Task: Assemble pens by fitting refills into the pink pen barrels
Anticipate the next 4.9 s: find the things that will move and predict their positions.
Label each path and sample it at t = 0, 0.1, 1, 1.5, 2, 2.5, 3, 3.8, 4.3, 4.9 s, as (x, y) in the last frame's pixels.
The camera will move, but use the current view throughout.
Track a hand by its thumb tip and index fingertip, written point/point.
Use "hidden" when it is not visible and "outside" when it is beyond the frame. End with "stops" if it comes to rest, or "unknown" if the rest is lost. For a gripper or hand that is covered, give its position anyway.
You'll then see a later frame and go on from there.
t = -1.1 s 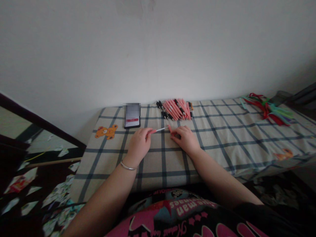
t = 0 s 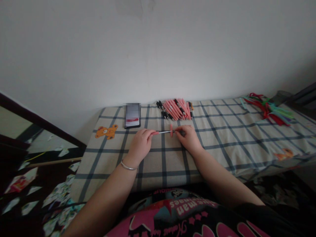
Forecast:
white pen refill: (164, 132) (164, 132) (164, 132) (166, 136) (168, 137) (170, 135) (174, 132) (180, 129) (177, 127) (177, 127)
right hand: (177, 132)/(175, 131) (178, 131)/(176, 131) (176, 131)/(177, 130) (171, 137)/(170, 135) (173, 134)/(173, 135) (173, 135)/(172, 135) (179, 127)/(179, 128) (178, 131)/(177, 125) (177, 131)/(178, 127) (181, 132)/(179, 126)

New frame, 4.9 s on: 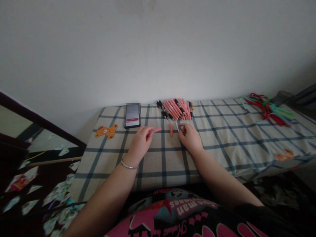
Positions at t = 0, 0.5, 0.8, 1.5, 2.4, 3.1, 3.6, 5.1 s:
pink pen barrel with clip: (155, 131) (160, 128) (158, 130) (152, 132) (148, 132) (152, 131) (152, 131) hidden
left hand: (151, 133)/(155, 130) (160, 131)/(161, 129) (156, 131)/(158, 129) (149, 132)/(151, 132) (148, 135)/(145, 136) (155, 137)/(158, 131) (157, 139)/(160, 138) (159, 138)/(161, 137)
right hand: (181, 131)/(179, 126) (178, 132)/(174, 129) (176, 134)/(172, 133) (175, 135)/(170, 134) (174, 135)/(170, 133) (174, 133)/(170, 129) (165, 141)/(164, 128) (170, 136)/(167, 135)

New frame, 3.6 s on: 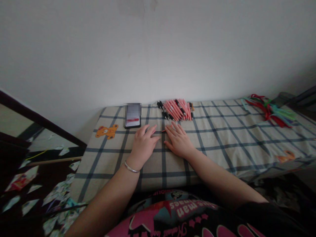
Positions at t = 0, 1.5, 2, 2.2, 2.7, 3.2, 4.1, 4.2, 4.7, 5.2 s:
small pen clicker piece: (164, 130) (165, 136) (164, 137) (164, 137) (165, 138) (164, 139) (164, 139) (164, 139) (165, 138) (168, 134)
left hand: (157, 140)/(161, 139) (160, 139)/(162, 137) (161, 139)/(162, 137) (161, 139)/(162, 138) (162, 139)/(163, 138) (162, 141)/(162, 140) (163, 140)/(162, 140) (163, 140)/(162, 141) (159, 138)/(161, 136) (152, 137)/(154, 132)
right hand: (165, 142)/(164, 129) (170, 137)/(167, 136) (170, 137)/(166, 137) (170, 137)/(166, 137) (169, 138)/(165, 138) (167, 140)/(166, 138) (167, 140)/(166, 138) (167, 140)/(166, 139) (170, 138)/(169, 138) (171, 135)/(171, 136)

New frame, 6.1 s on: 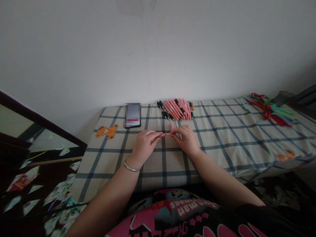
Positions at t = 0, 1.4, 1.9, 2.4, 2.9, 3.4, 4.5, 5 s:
white pen refill: (177, 124) (177, 124) (177, 124) (177, 124) (179, 132) (170, 143) (167, 138) (166, 140)
left hand: (160, 138)/(163, 134) (162, 140)/(165, 137) (162, 138)/(164, 136) (159, 137)/(161, 132) (157, 137)/(161, 132) (157, 137)/(160, 133) (156, 141)/(161, 138) (158, 142)/(163, 140)
right hand: (171, 134)/(171, 134) (170, 136)/(165, 134) (170, 138)/(162, 130) (181, 131)/(175, 128) (181, 134)/(176, 133) (173, 142)/(171, 141) (173, 137)/(172, 138) (169, 140)/(168, 140)

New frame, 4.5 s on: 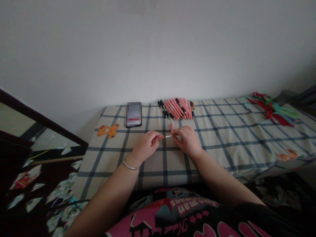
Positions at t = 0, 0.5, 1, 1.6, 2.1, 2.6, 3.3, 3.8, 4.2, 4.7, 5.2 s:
right hand: (174, 136)/(173, 137) (170, 139)/(168, 139) (170, 140)/(170, 135) (174, 135)/(174, 134) (172, 137)/(171, 138) (171, 139)/(170, 137) (173, 134)/(173, 133) (178, 132)/(175, 125) (178, 133)/(174, 130) (177, 134)/(174, 134) (177, 136)/(173, 135)

